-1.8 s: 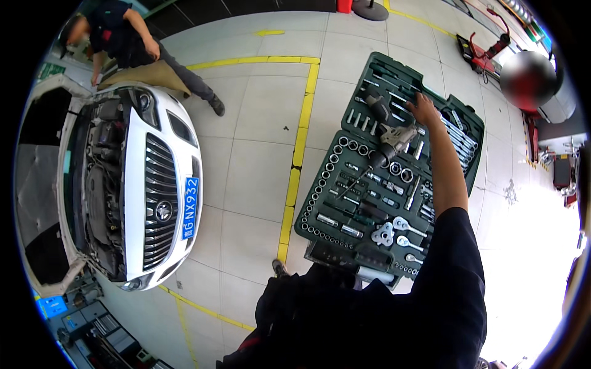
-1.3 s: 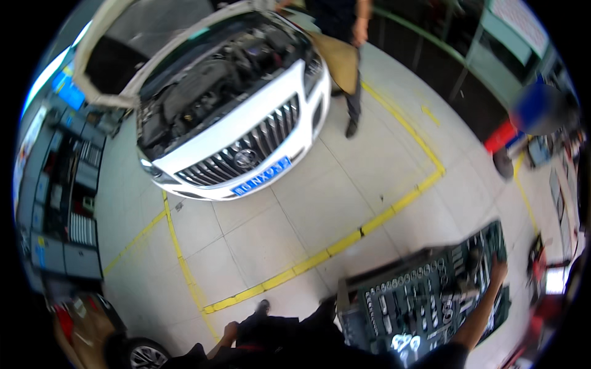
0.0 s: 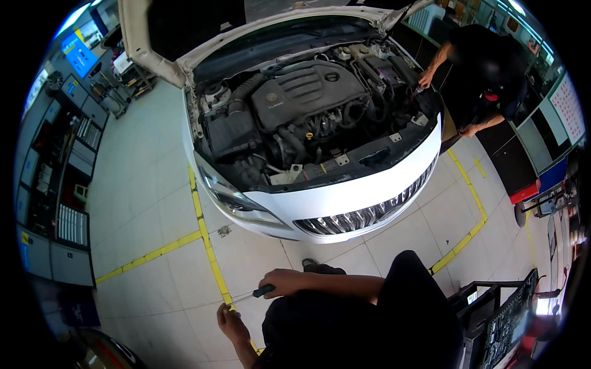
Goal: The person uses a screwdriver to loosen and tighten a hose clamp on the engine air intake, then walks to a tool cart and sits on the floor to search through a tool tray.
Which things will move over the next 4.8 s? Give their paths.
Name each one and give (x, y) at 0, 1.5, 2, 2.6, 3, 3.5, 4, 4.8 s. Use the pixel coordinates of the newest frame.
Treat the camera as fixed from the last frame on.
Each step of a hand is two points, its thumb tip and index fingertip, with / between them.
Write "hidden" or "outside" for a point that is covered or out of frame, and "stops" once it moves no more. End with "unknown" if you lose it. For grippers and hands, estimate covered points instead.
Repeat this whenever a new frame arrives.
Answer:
green-handled flathead screwdriver: (252, 294) (202, 175) (193, 138) (222, 126) (237, 112) (234, 101) (233, 99) hidden
left hand: (224, 309)/(226, 304) (190, 173)/(191, 174) (192, 126)/(193, 126) (213, 128)/(217, 126) (229, 106)/(233, 104) (231, 110)/(232, 108) (232, 107)/(234, 107) (233, 97)/(238, 96)
right hand: (268, 299)/(265, 291) (201, 170)/(204, 171) (190, 141)/(197, 143) (225, 129)/(229, 135) (235, 105)/(243, 111) (228, 94)/(234, 92) (230, 92)/(232, 87) (229, 83)/(232, 83)

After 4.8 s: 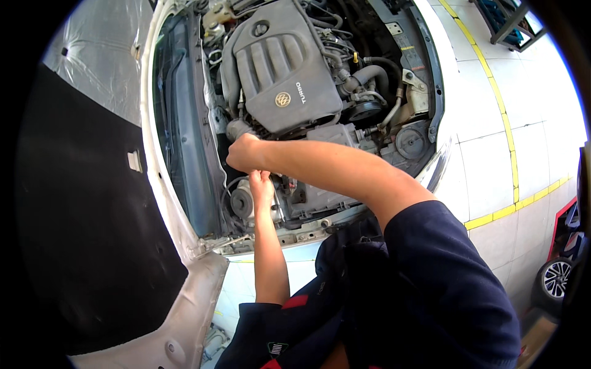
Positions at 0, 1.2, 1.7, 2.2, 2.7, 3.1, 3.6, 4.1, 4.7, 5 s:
green-handled flathead screwdriver: hidden (267, 162) (262, 164) (265, 167) (267, 154) (272, 146) (281, 145) (287, 155) (296, 169) (300, 165)
ribbed rubber air intake hose: (239, 131) (239, 131) (239, 131) (239, 131) (239, 131) (239, 131) (239, 131) (250, 139) (249, 134) (247, 133)
left hand: (266, 167)/(264, 159) (280, 162)/(280, 163) (276, 165)/(275, 164) (281, 170)/(281, 167) (282, 173)/(275, 172) (283, 170)/(280, 176) (284, 174)/(280, 176) (269, 146)/(245, 157) (271, 144)/(245, 156) (268, 141)/(246, 153)
right hand: (245, 168)/(244, 165) (260, 161)/(257, 156) (250, 167)/(251, 164) (256, 166)/(247, 165) (255, 152)/(251, 144) (261, 144)/(265, 132) (277, 140)/(283, 129) (301, 165)/(302, 161) (310, 188)/(304, 172) (280, 161)/(277, 154)

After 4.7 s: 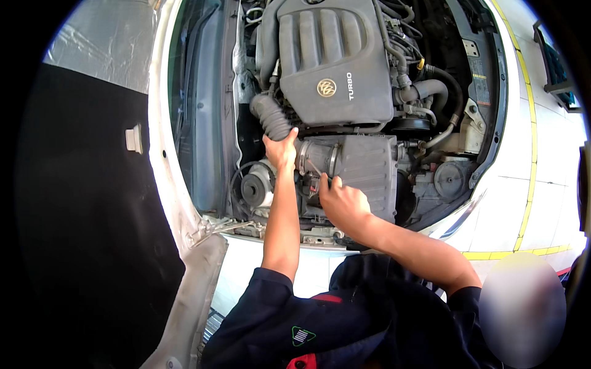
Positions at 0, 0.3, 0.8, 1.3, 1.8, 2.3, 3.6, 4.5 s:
green-handled flathead screwdriver: (321, 175) (327, 172) (336, 166) (330, 167) (333, 171) (330, 184) (327, 203) (307, 197)
left hand: (296, 131)/(264, 137) (294, 127)/(266, 133) (297, 132)/(263, 136) (296, 136)/(264, 139) (293, 137)/(266, 140) (292, 141)/(279, 150) (289, 140)/(279, 144) (284, 130)/(279, 130)
right hand: (332, 200)/(329, 181) (306, 164)/(303, 155) (351, 182)/(337, 165) (350, 181)/(334, 167) (348, 185)/(337, 171) (338, 187)/(335, 183) (331, 210)/(328, 196) (307, 204)/(309, 186)

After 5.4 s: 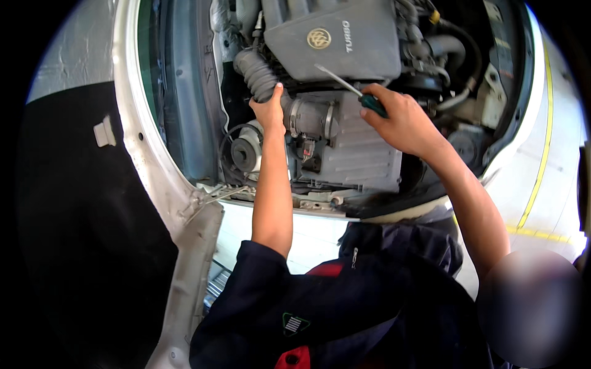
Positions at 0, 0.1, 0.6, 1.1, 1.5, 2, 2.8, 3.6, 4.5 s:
green-handled flathead screwdriver: (356, 93) (342, 77) (307, 103) (345, 102) (352, 98) (343, 107) (354, 107) (434, 135) (456, 219)
left hand: (280, 84)/(254, 97) (279, 85)/(257, 96) (278, 89)/(268, 97) (309, 139)/(303, 145) (306, 138)/(303, 150) (309, 141)/(304, 150) (304, 140)/(299, 144) (295, 132)/(289, 137) (298, 120)/(287, 118)
right hand: (363, 115)/(363, 98) (353, 96)/(352, 82) (329, 113)/(309, 90) (366, 119)/(350, 96) (373, 117)/(359, 94) (364, 123)/(349, 99) (374, 125)/(360, 101) (444, 160)/(441, 131) (447, 238)/(461, 220)

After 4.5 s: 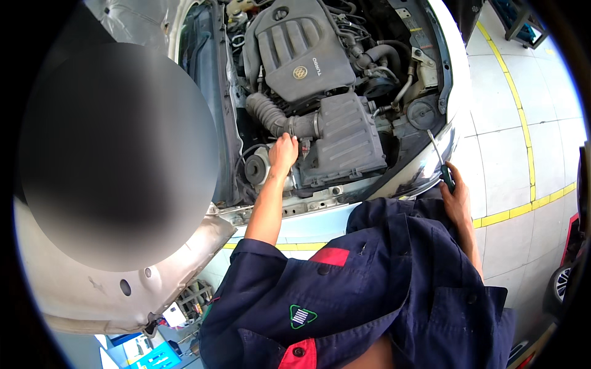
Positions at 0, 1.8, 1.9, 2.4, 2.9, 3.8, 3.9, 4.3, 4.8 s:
green-handled flathead screwdriver: (442, 163) (439, 177) (439, 179) (438, 176) (438, 173) (421, 154) (414, 152) (354, 106) (332, 101)
left hand: (295, 138)/(287, 140) (297, 134)/(292, 135) (297, 134)/(293, 136) (298, 133)/(292, 135) (302, 134)/(292, 136) (274, 117)/(266, 128) (277, 116)/(266, 130) (279, 116)/(270, 125) (278, 117)/(267, 135)
right hand: (444, 184)/(447, 163) (438, 199)/(444, 180) (438, 200)/(444, 181) (437, 195)/(443, 177) (438, 191)/(443, 171) (424, 171)/(429, 161) (415, 167)/(421, 162) (357, 120)/(364, 114) (331, 110)/(334, 99)

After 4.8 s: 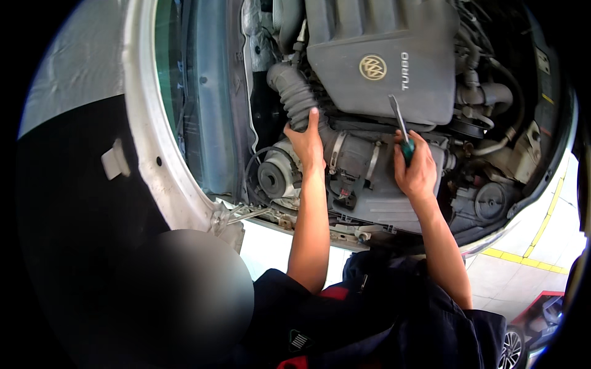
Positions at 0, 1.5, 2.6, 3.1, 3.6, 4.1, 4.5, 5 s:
green-handled flathead screwdriver: (404, 135) (380, 123) (364, 118) (354, 126) (356, 122) (372, 113) (375, 111) (377, 110)
ribbed rubber air intake hose: (298, 100) (303, 105) (299, 100) (286, 95) (283, 84) (285, 95) (290, 113) (277, 110)
left hand: (313, 112)/(292, 122) (283, 115)/(304, 112) (313, 82)/(282, 102) (295, 75)/(275, 99) (299, 82)/(283, 99) (285, 80)/(261, 92) (334, 169)/(318, 125) (296, 144)/(299, 117)
right hand: (397, 147)/(407, 134) (389, 141)/(393, 131) (376, 137)/(388, 135) (370, 143)/(382, 139) (371, 142)/(384, 135) (380, 133)/(392, 128) stops

